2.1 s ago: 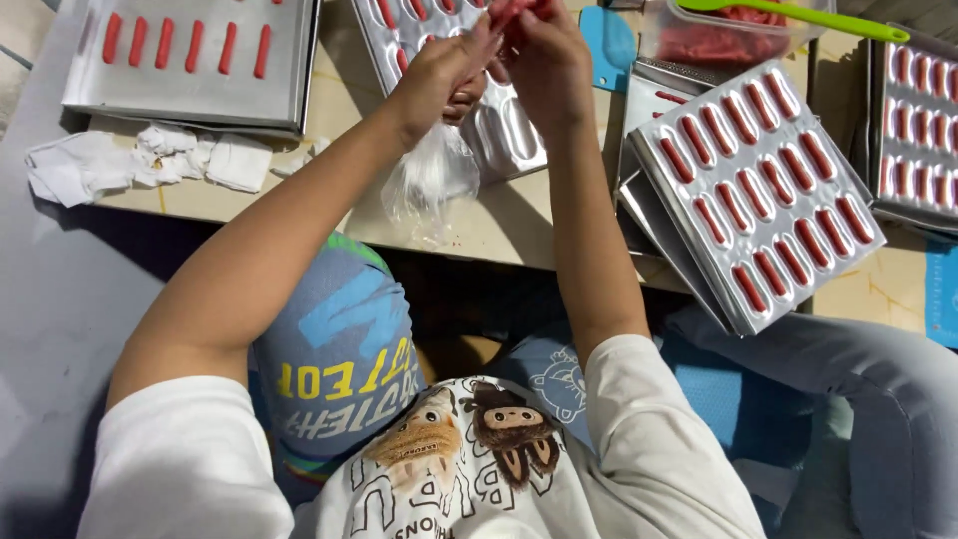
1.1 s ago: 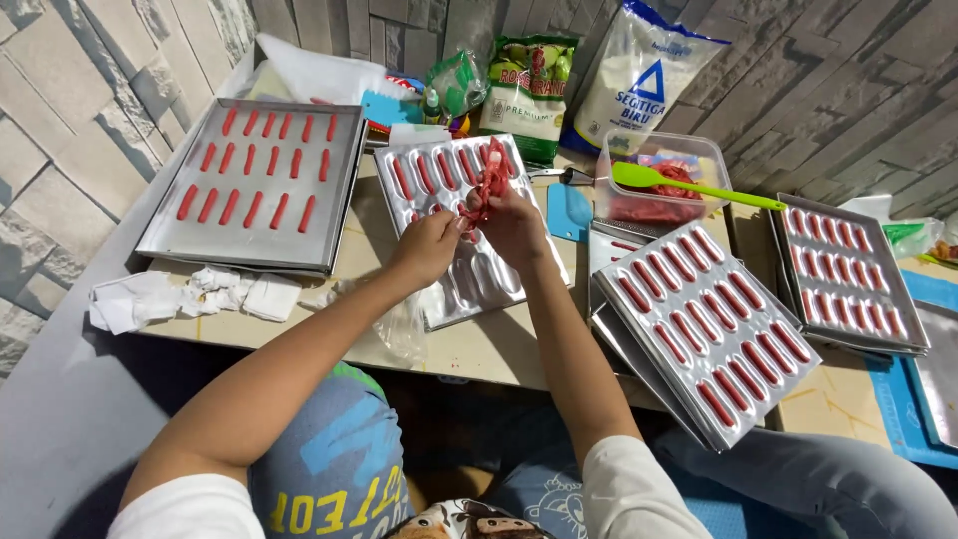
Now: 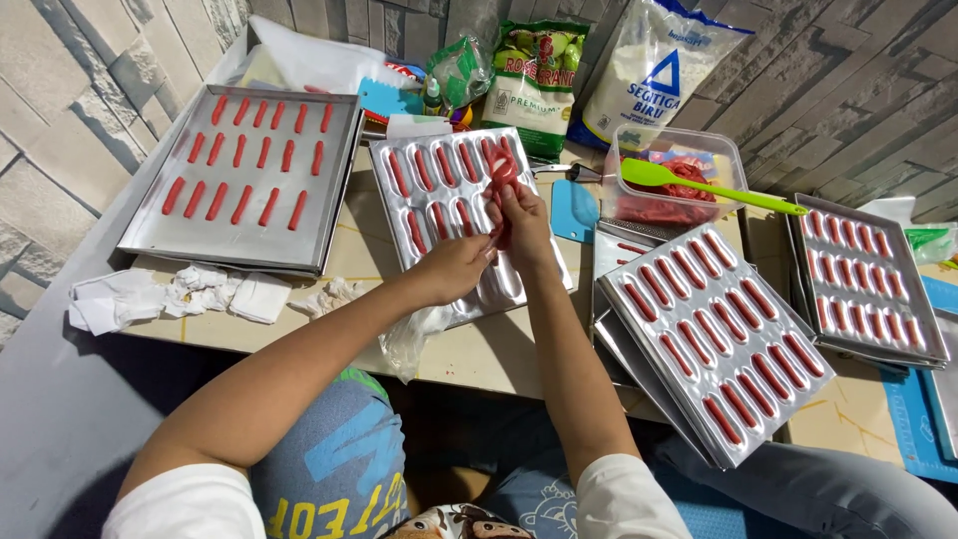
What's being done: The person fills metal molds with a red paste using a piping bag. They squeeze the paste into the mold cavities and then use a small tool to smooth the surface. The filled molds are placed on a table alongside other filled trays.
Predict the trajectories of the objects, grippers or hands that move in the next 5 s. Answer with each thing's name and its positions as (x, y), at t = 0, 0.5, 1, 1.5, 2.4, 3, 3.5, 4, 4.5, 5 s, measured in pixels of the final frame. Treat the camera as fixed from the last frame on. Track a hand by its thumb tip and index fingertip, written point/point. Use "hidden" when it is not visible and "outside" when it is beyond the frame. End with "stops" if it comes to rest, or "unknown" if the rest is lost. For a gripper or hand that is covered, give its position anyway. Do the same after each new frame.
clear piping bag with red paste: (500, 222) (533, 240) (527, 275) (517, 287) (510, 300) (519, 301) (525, 304) (531, 308) stops
metal mold tray with oval cavities: (467, 225) (467, 225) (467, 225) (467, 225) (465, 208) stops
left hand: (492, 251)/(491, 263) (521, 301)/(515, 296) (500, 333)/(501, 316) (376, 217)/(360, 184) (420, 281)/(413, 229) stops
right hand: (504, 183)/(488, 189) (537, 206)/(520, 183) (514, 212)/(512, 212) (500, 219)/(500, 224) (489, 215)/(496, 225) (497, 218)/(500, 227) (510, 230)/(504, 234) (514, 238)/(507, 237) (513, 243)/(510, 240) (515, 246)/(512, 246)

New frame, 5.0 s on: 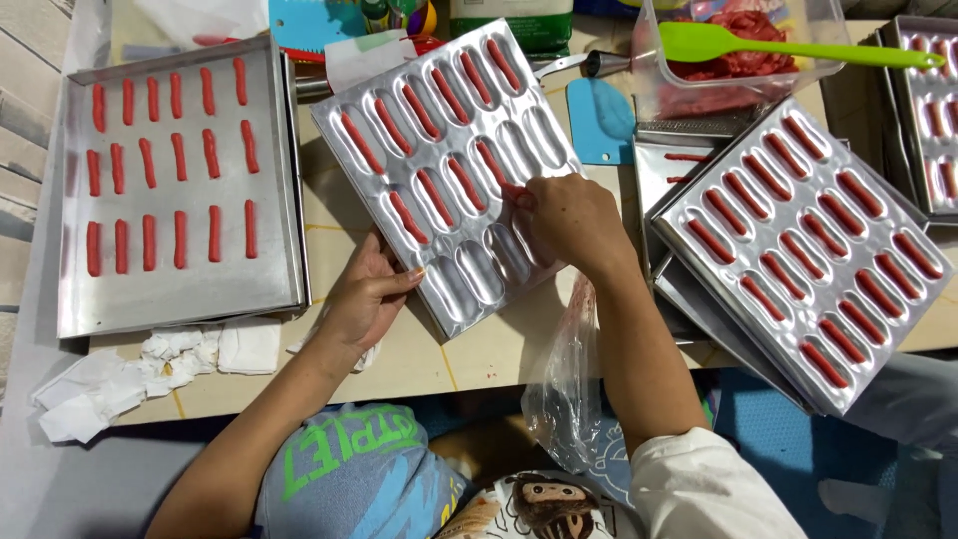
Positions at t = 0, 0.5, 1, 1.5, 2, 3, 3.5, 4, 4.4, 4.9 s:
clear piping bag with red paste: (581, 281) (586, 278) (565, 257) (560, 262) (563, 266) (572, 265) (581, 264) (586, 264) (591, 265) (595, 266)
right hand: (537, 208)/(532, 206) (543, 213)/(534, 219) (529, 152)/(538, 156) (523, 153)/(534, 164) (525, 159)/(535, 171) (551, 174)/(540, 180) (556, 177)/(544, 183) (562, 185)/(544, 182) (562, 187)/(548, 189) (563, 194)/(551, 191)

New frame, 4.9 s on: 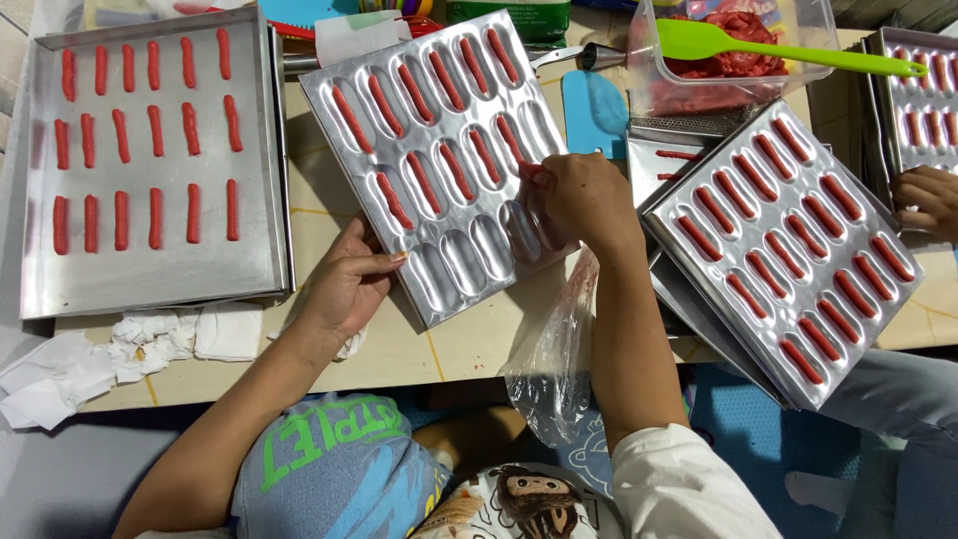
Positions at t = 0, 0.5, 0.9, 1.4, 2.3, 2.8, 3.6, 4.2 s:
clear piping bag with red paste: (585, 259) (593, 261) (569, 227) (574, 238) (578, 247) (557, 251) (564, 254) (575, 252)
left hand: (409, 257)/(395, 197) (407, 256)/(393, 194) (378, 245)/(366, 189) (371, 242)/(360, 186) (372, 243)/(360, 187) stops
right hand: (556, 186)/(543, 183) (549, 191)/(544, 194) (566, 127)/(547, 138) (570, 145)/(550, 150) (562, 153)/(564, 158) (532, 141)/(546, 158) (541, 147)/(551, 169) (550, 155)/(553, 175)

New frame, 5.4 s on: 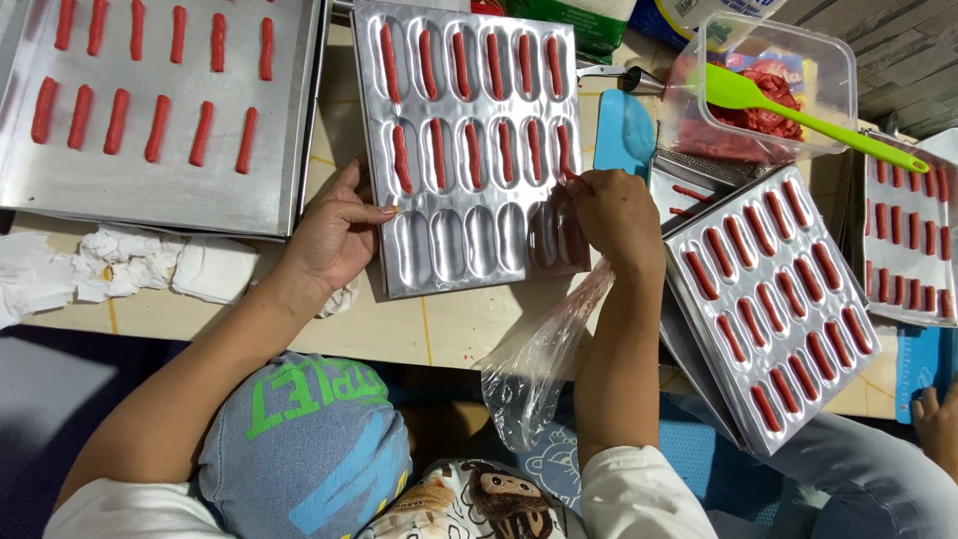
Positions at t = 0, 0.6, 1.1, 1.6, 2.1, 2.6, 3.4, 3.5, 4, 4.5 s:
clear piping bag with red paste: (602, 271) (603, 272) (596, 245) (572, 214) (525, 145) (542, 180) (567, 169) (548, 156) (528, 69) (555, 67)
metal mold tray with oval cavities: (472, 151) (472, 151) (482, 145) (492, 167) stops
left hand: (393, 211)/(387, 149) (393, 211)/(386, 147) (403, 200)/(358, 135) (562, 259)/(556, 240) (514, 178)/(539, 157) (516, 195)/(524, 198) (559, 184)/(553, 212) (529, 151)/(541, 196) (512, 121)/(535, 136) (545, 169)/(550, 155)
right hand: (587, 186)/(576, 199) (582, 196)/(569, 216) (624, 132)/(601, 167) (652, 131)/(625, 129) (521, 166)/(502, 129) (538, 175)/(501, 180) (589, 151)/(573, 167) (582, 166)/(555, 132) (541, 11)/(538, 1) (562, 2)/(557, 6)

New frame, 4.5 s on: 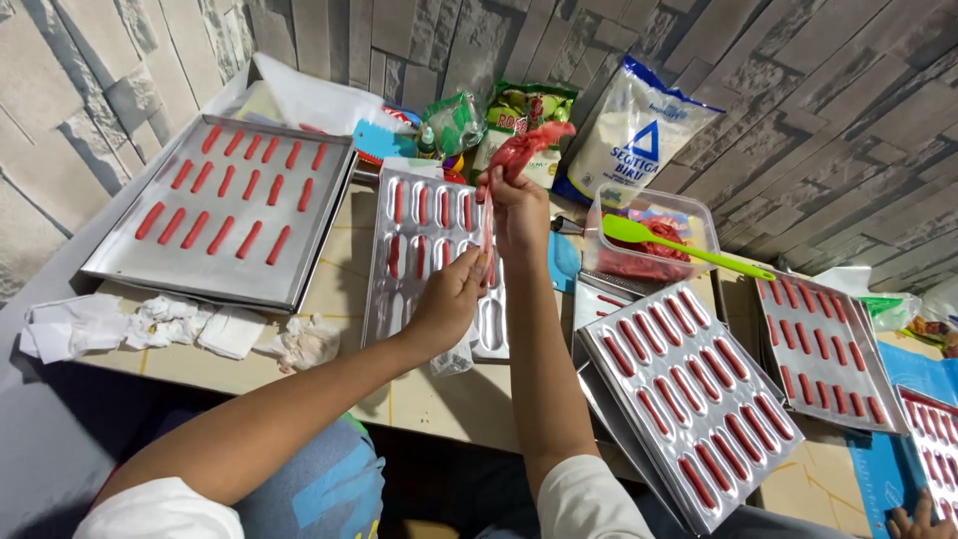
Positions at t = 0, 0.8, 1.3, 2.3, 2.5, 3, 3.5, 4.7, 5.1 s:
clear piping bag with red paste: (489, 202) (510, 240) (507, 249) (519, 245) (519, 251) (520, 251) (500, 260) (408, 335) (406, 336)
left hand: (484, 261)/(492, 258) (493, 291)/(490, 315) (479, 320)/(482, 339) (481, 299)/(478, 330) (482, 311)/(479, 337) (477, 314)/(477, 339) (441, 315)/(435, 338) (363, 364)/(369, 287) (366, 361)/(373, 295)
right hand: (492, 169)/(490, 172) (504, 193)/(505, 174) (511, 206)/(510, 176) (530, 184)/(529, 156) (535, 191)/(535, 176) (539, 199)/(539, 191) (511, 177)/(494, 169) (402, 343)/(413, 360) (404, 339)/(414, 360)

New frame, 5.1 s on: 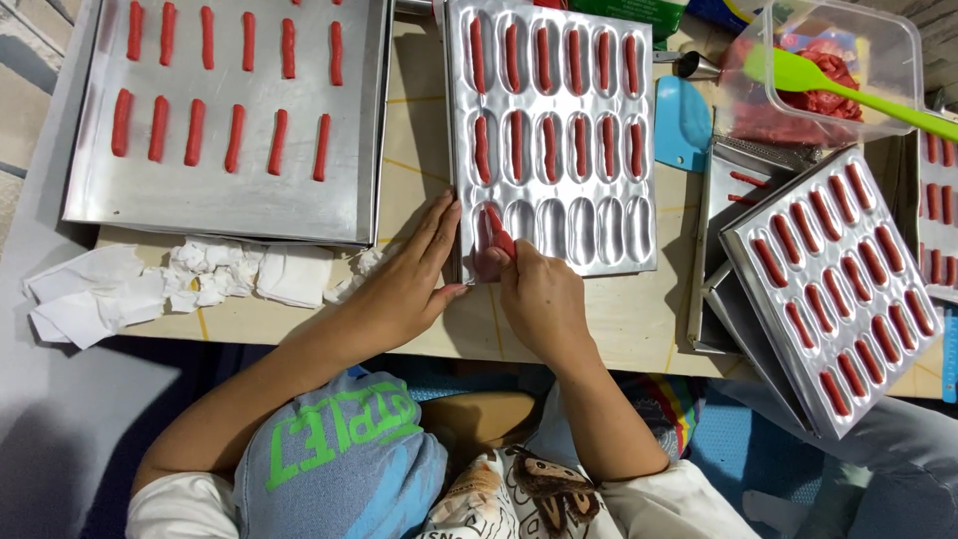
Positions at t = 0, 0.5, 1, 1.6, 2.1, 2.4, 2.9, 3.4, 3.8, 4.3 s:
clear piping bag with red paste: (501, 247) (497, 247) (498, 256) (498, 267) (498, 276) (499, 284) (500, 291) (537, 250) (524, 239) (521, 238)
right hand: (502, 254)/(513, 276) (499, 256)/(510, 278) (496, 270)/(509, 288) (496, 279)/(510, 300) (498, 290)/(510, 308) (500, 293)/(513, 314) (504, 300)/(515, 324) (543, 260)/(543, 263) (527, 245)/(529, 261) (527, 247)/(527, 268)

